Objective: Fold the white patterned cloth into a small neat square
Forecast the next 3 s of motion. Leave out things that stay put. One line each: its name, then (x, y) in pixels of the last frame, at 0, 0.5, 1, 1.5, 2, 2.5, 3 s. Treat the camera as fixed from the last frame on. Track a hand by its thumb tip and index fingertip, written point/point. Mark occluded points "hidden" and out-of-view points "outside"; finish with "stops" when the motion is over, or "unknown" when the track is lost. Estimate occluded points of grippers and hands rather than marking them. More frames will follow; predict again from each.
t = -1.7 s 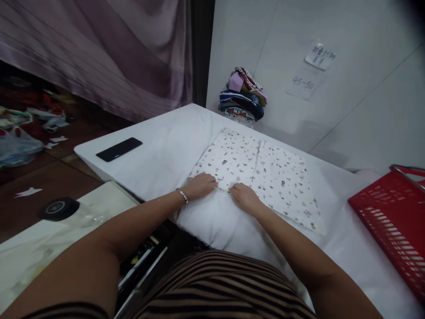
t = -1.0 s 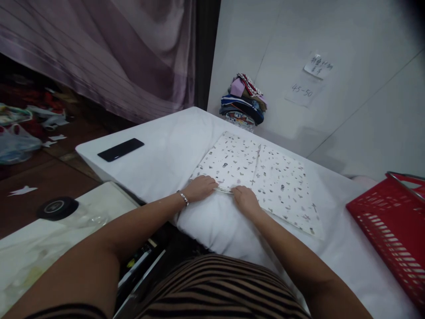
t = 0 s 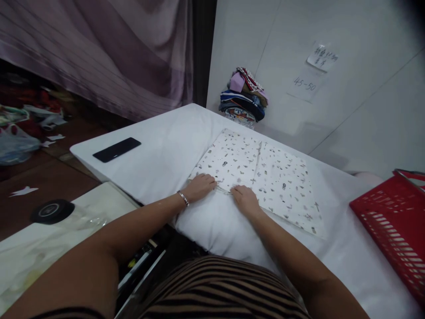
left hand: (213, 186)/(214, 186) (214, 188)/(214, 188) (211, 185)/(212, 187) (203, 190)/(212, 185) (197, 197)/(197, 192) (191, 181)/(192, 177) (191, 182)/(192, 181)
right hand: (235, 194)/(231, 191) (234, 195)/(232, 196) (233, 197)/(230, 198) (222, 201)/(219, 197) (219, 194)/(215, 194) (219, 196)/(213, 190) (218, 199)/(209, 194)

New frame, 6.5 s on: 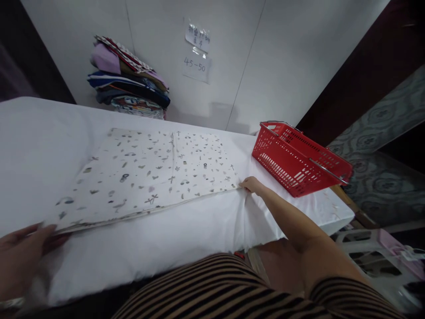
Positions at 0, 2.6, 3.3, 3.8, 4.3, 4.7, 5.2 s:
right hand: (240, 185)/(244, 188) (237, 185)/(241, 186) (244, 182)/(246, 183) (247, 192)/(248, 191) (228, 196)/(224, 196) (214, 199)/(211, 199) (215, 196)/(211, 197)

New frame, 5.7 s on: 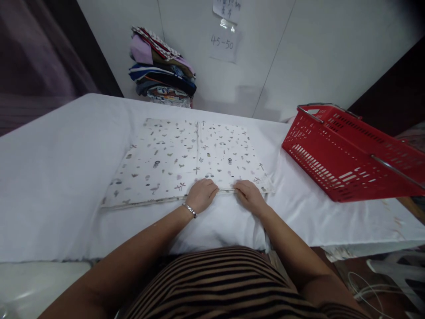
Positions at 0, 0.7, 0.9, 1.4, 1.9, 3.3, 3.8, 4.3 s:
left hand: (218, 189)/(217, 193) (223, 193)/(222, 195) (223, 190)/(222, 192) (224, 190)/(224, 188) (223, 190)/(222, 192) (222, 187)/(221, 188) (221, 192)/(221, 192) (220, 189)/(219, 192)

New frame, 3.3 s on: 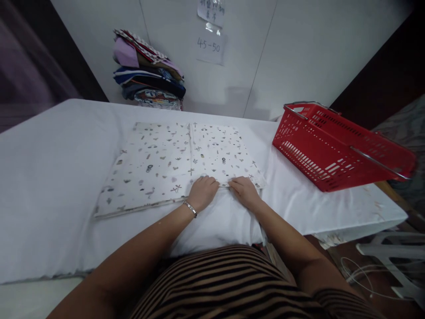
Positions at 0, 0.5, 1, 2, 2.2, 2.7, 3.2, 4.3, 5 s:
left hand: (217, 186)/(217, 187) (217, 191)/(217, 191) (216, 188)/(215, 191) (222, 189)/(222, 191) (222, 188)/(222, 189) (221, 186)/(221, 189) (224, 190)/(224, 192) stops
right hand: (231, 185)/(227, 183) (230, 189)/(226, 188) (229, 189)/(229, 190) (233, 190)/(231, 190) (237, 188)/(232, 184) (259, 182)/(253, 178) (263, 183)/(256, 181) (254, 183)/(254, 187) (270, 178)/(268, 181)

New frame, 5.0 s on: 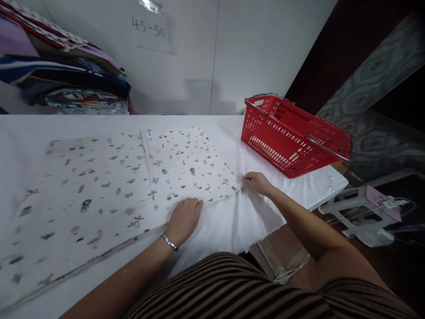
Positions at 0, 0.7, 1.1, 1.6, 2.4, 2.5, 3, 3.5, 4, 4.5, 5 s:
left hand: (197, 209)/(201, 205) (197, 209)/(201, 205) (197, 209)/(201, 205) (197, 209)/(201, 205) (197, 209)/(201, 205) (197, 209)/(201, 205) (197, 209)/(200, 206) (197, 209)/(201, 205) (195, 209)/(200, 205) (193, 206)/(197, 203) (210, 196)/(219, 186)
right hand: (244, 180)/(242, 183) (240, 182)/(243, 184) (240, 184)/(246, 185) (240, 185)/(246, 188) (241, 183)/(242, 181) (240, 180)/(241, 179) (239, 184)/(243, 184) (238, 184)/(243, 187) (239, 184)/(241, 185) (241, 179)/(240, 174) (242, 174)/(242, 173)

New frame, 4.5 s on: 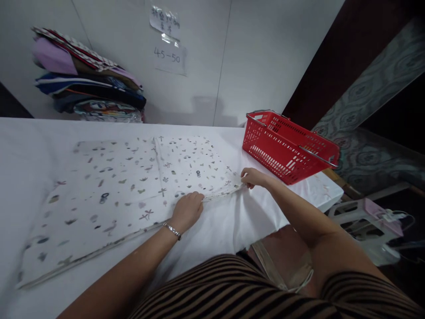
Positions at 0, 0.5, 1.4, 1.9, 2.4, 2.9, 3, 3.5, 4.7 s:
white patterned cloth: (156, 180) (156, 180) (156, 185) (159, 188) (163, 192) (164, 193) (165, 193) (164, 194) (162, 191)
left hand: (199, 204)/(202, 202) (214, 196)/(223, 187) (223, 203)/(229, 196) (226, 205)/(227, 203) (227, 209)/(229, 209) (210, 204)/(215, 192) (177, 185)/(185, 181) (88, 147)/(81, 149) (120, 151)/(113, 144)
right hand: (242, 182)/(241, 178) (243, 177)/(244, 176) (230, 182)/(225, 179) (201, 167)/(201, 160) (189, 155)/(192, 149) (191, 146)/(192, 142) (197, 140)/(199, 137) (199, 137)/(203, 139) (166, 146)/(166, 140)

